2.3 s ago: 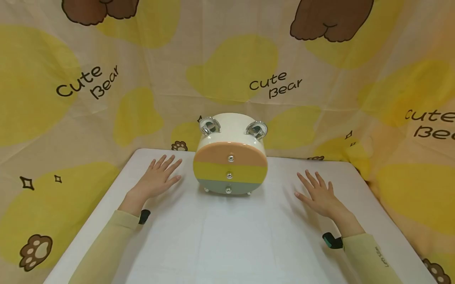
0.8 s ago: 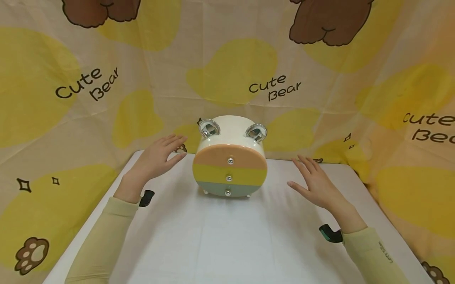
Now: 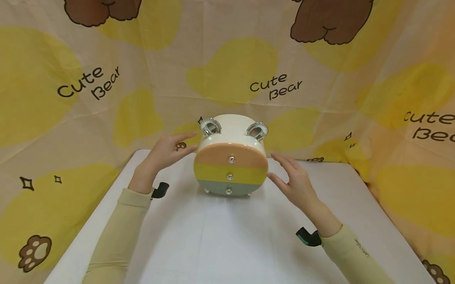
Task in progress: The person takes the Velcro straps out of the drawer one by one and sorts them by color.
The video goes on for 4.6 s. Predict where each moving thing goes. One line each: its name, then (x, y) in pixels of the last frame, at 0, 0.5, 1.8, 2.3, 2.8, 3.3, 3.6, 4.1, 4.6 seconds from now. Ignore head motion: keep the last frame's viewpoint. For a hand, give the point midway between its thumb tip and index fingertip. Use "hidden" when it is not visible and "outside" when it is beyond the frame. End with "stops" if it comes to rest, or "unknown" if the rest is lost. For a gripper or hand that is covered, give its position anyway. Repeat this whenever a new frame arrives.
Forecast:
orange drawer with silver knob: (231, 155) (231, 155) (231, 155) (230, 155) (230, 155) (230, 157) (231, 159) (231, 163) (230, 165)
right hand: (267, 166) (250, 165) (229, 162) (228, 162) (228, 161) (229, 164) (229, 168) (228, 172) (228, 177)

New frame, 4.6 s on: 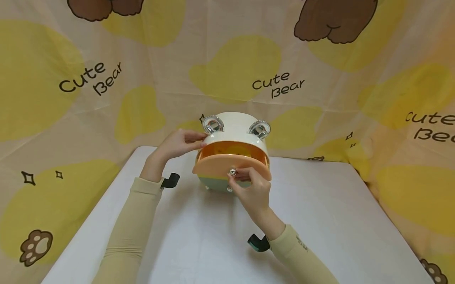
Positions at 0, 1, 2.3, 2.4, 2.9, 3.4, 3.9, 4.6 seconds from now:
orange drawer with silver knob: (232, 163) (232, 169) (232, 175) stops
right hand: (230, 174) (231, 185) (230, 195) (230, 196) (230, 197) (236, 202) (263, 187) (270, 166)

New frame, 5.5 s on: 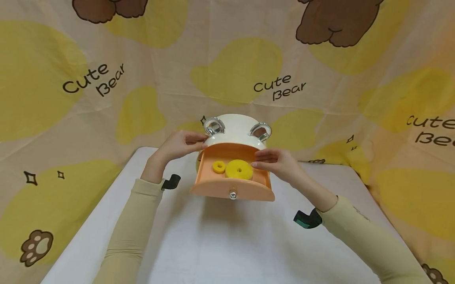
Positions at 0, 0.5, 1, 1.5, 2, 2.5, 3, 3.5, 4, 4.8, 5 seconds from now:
large yellow Velcro roll: (239, 170) (239, 170) (239, 170) (239, 170) (239, 169) (245, 164) (256, 163) (271, 162) (285, 164) (298, 174) (300, 176)
right hand: (251, 161) (240, 164) (237, 168) (237, 170) (238, 168) (242, 164) (253, 163) (269, 161) (282, 162) (298, 172) (298, 175)

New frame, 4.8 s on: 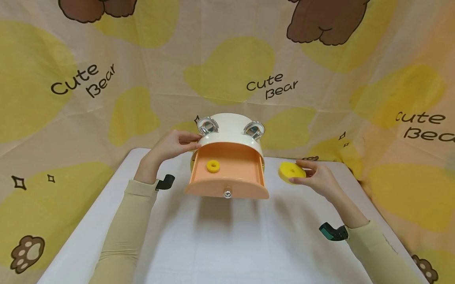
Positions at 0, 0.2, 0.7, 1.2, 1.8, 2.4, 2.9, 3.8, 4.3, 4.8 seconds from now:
large yellow Velcro roll: (291, 172) (293, 174) (293, 176) (289, 174) (285, 176) (285, 178) (285, 179) stops
right hand: (291, 170) (292, 172) (291, 173) (288, 172) (284, 174) (283, 176) (283, 177) (286, 177) (290, 174) (292, 170)

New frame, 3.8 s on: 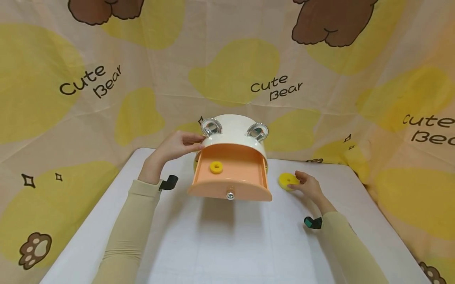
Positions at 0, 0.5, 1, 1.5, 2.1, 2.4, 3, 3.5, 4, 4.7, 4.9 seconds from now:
right hand: (289, 179) (294, 176) (296, 172) (290, 167) (275, 160) (262, 160) (239, 162) (226, 162) (221, 163) (215, 165) (213, 167)

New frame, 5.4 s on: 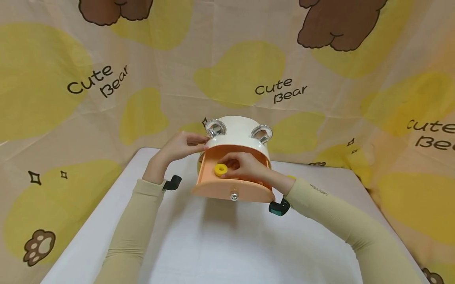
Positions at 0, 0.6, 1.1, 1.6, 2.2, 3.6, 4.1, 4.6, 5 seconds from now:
small yellow Velcro roll: (220, 169) (231, 167) (241, 167) (256, 164) (274, 164) (298, 177) (301, 183) (303, 185) (307, 186)
right hand: (217, 170) (226, 169) (237, 170) (253, 167) (270, 166) (295, 178) (298, 183) (301, 185) (305, 186)

